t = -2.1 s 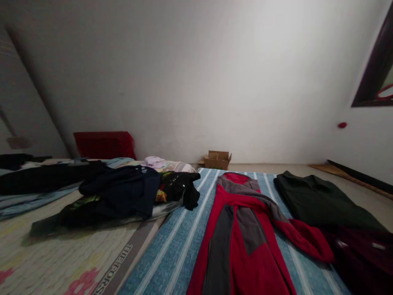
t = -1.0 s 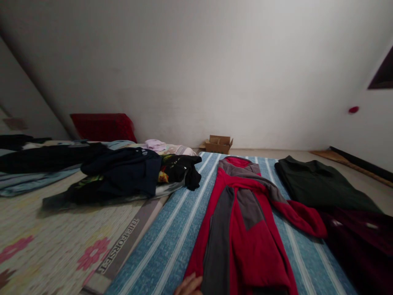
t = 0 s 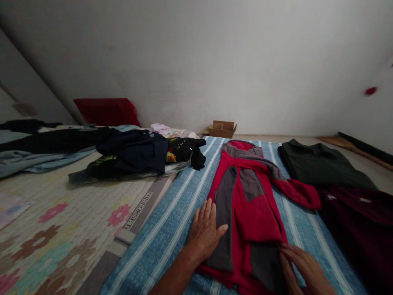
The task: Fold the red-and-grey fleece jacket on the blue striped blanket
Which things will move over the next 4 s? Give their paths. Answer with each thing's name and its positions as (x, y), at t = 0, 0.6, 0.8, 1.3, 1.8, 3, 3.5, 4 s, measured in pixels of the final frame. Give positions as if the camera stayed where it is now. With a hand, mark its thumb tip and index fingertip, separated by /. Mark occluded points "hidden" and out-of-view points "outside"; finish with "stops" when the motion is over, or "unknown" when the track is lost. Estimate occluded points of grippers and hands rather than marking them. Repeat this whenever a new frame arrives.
left hand: (224, 226)/(215, 204) (225, 229)/(217, 207) (225, 230)/(217, 207) (224, 221)/(217, 201) (224, 222)/(218, 202) (229, 191)/(226, 181) (238, 165)/(241, 164) (235, 162)/(237, 163)
right hand: (284, 265)/(283, 254) (275, 268)/(271, 255) (275, 269)/(272, 256) (273, 264)/(271, 256) (273, 261)/(271, 255) (307, 202)/(306, 198) (301, 187)/(302, 191) (342, 166)/(341, 169)

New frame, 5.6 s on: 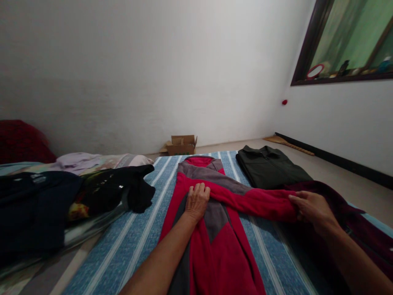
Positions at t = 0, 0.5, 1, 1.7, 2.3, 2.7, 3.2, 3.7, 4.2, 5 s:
left hand: (206, 192)/(207, 193) (205, 195)/(207, 196) (207, 198)/(208, 200) (205, 187)/(206, 186) (206, 185)/(206, 189) (202, 183)/(204, 186) (213, 210)/(216, 215) unknown

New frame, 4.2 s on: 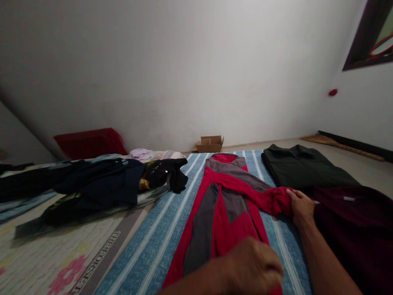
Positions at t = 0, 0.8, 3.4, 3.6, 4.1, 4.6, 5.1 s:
left hand: (261, 246)/(267, 255) (216, 184)/(219, 185) (217, 186)/(219, 181) (215, 182)/(218, 179) (214, 183)/(218, 179) (213, 184)/(217, 185) (218, 184)/(221, 180)
right hand: (285, 189)/(286, 190) (284, 189)/(287, 189) (303, 174)/(310, 173) stops

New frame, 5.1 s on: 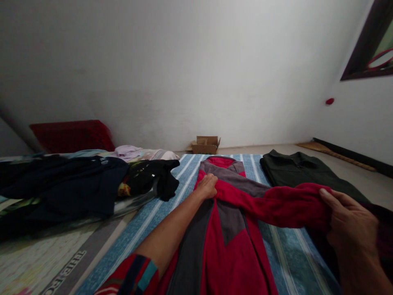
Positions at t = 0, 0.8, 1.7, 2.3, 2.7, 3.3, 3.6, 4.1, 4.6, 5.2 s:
left hand: (213, 193)/(217, 188) (228, 176)/(223, 172) (223, 166)/(221, 172) (225, 166)/(222, 166) unknown

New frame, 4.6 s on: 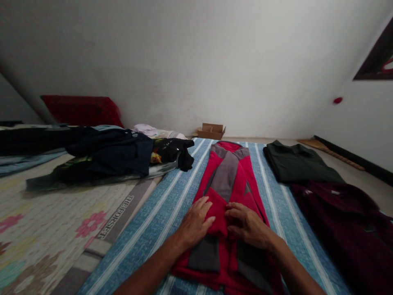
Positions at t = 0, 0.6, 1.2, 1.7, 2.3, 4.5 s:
left hand: (211, 218)/(213, 204) (206, 201)/(206, 203) (203, 204)/(205, 199) (220, 204)/(220, 193) (232, 189)/(226, 177) (241, 167)/(233, 159)
right hand: (230, 229)/(223, 219) (232, 231)/(225, 227) (221, 227)/(229, 230) (219, 232)/(223, 224) (218, 233)/(221, 223) unknown

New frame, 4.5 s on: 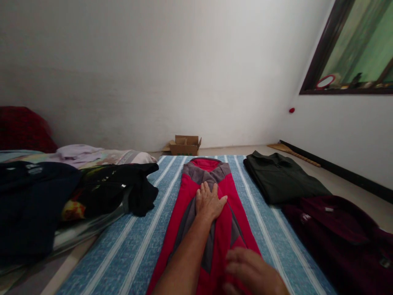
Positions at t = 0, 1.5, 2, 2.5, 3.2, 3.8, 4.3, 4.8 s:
left hand: (226, 196)/(215, 185) (225, 196)/(215, 185) (224, 196)/(214, 184) (225, 196)/(214, 185) (220, 188)/(212, 181) (225, 185)/(212, 177) (225, 183)/(214, 179) (222, 179)/(216, 177)

